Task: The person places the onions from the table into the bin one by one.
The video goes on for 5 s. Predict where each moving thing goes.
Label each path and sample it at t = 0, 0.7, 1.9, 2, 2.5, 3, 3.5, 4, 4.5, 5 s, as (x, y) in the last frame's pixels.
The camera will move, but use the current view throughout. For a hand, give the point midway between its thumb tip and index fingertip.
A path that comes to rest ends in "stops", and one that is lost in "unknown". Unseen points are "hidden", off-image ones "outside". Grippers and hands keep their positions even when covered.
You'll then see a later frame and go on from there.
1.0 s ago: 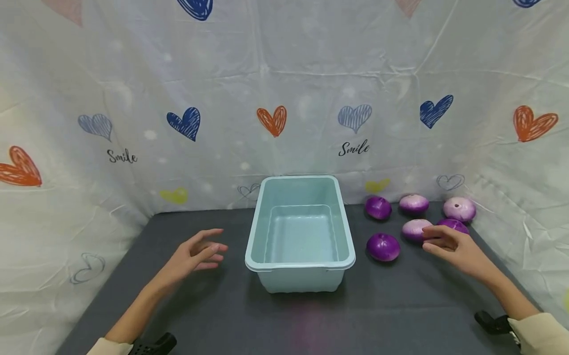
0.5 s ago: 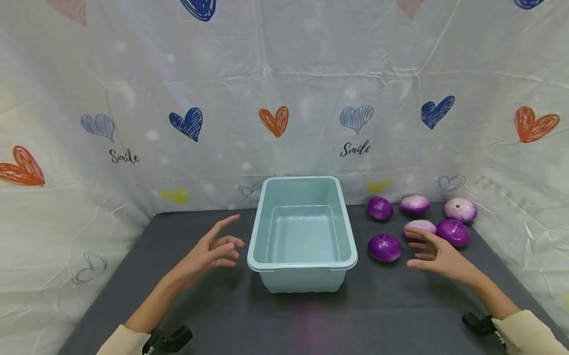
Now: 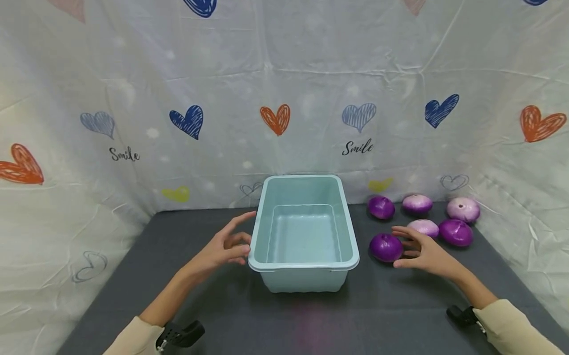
purple onion: (386, 248) (386, 249) (395, 217) (393, 214) (380, 201) (362, 195) (340, 194) (326, 210) (291, 260) (291, 260)
right hand: (373, 243) (369, 245) (382, 215) (380, 211) (366, 199) (350, 194) (328, 193) (321, 195) (338, 195) (370, 198)

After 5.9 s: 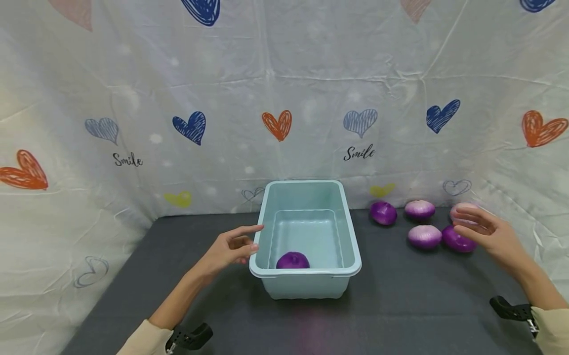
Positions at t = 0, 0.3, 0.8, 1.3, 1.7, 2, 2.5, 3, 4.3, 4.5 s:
purple onion: (459, 238) (459, 238) (459, 238) (459, 238) (458, 237) (457, 238) (460, 237) (460, 229) (416, 211) (407, 209)
right hand: (432, 219) (443, 223) (448, 229) (440, 232) (433, 232) (432, 232) (438, 231) (438, 221) (395, 206) (388, 203)

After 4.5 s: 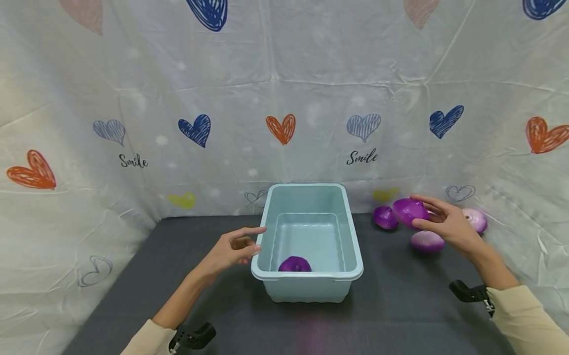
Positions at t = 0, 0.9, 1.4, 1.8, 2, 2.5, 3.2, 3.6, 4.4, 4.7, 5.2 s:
purple onion: (410, 213) (380, 197) (359, 198) (346, 202) (338, 211) (324, 265) stops
right hand: (390, 207) (361, 193) (341, 194) (329, 198) (325, 200) (338, 199) (379, 208) (406, 215) (420, 230) (416, 233) (406, 235)

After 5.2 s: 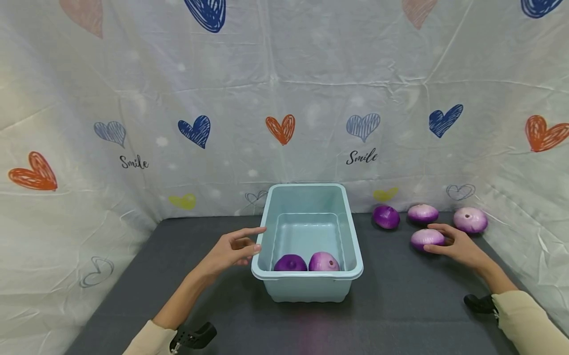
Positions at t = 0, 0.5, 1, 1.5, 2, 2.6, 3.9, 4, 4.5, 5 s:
purple and white onion: (428, 240) (428, 241) (431, 238) (430, 237) (420, 234) (407, 231) (367, 206) (363, 205) (348, 202) (337, 198)
right hand: (406, 234) (407, 235) (412, 233) (412, 232) (403, 229) (390, 224) (350, 202) (346, 202) (331, 198) (321, 194)

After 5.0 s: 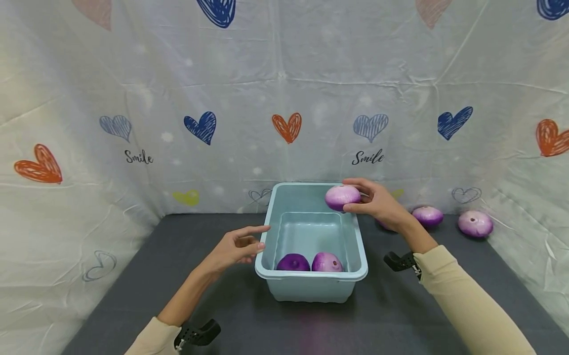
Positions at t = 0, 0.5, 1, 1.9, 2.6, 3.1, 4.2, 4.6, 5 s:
purple and white onion: (343, 198) (298, 231) stops
right hand: (326, 194) (334, 192) (358, 195) (381, 213) (374, 211) (370, 212) (375, 216) (379, 217) (380, 216)

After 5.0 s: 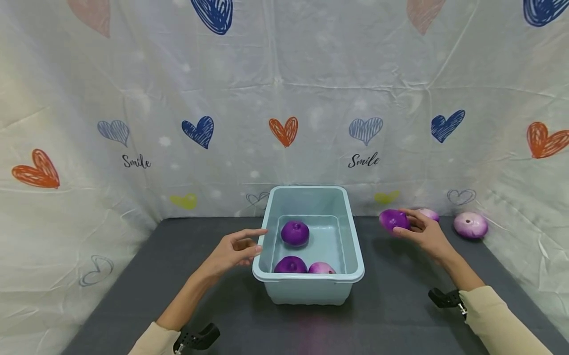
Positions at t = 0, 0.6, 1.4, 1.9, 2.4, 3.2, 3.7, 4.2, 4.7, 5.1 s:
purple onion: (394, 221) (389, 218) (368, 212) (357, 208) (342, 212) (320, 240) stops
right hand: (377, 218) (371, 215) (352, 209) (341, 205) (326, 208) (330, 212) (352, 214) (374, 219) (399, 225) (410, 223)

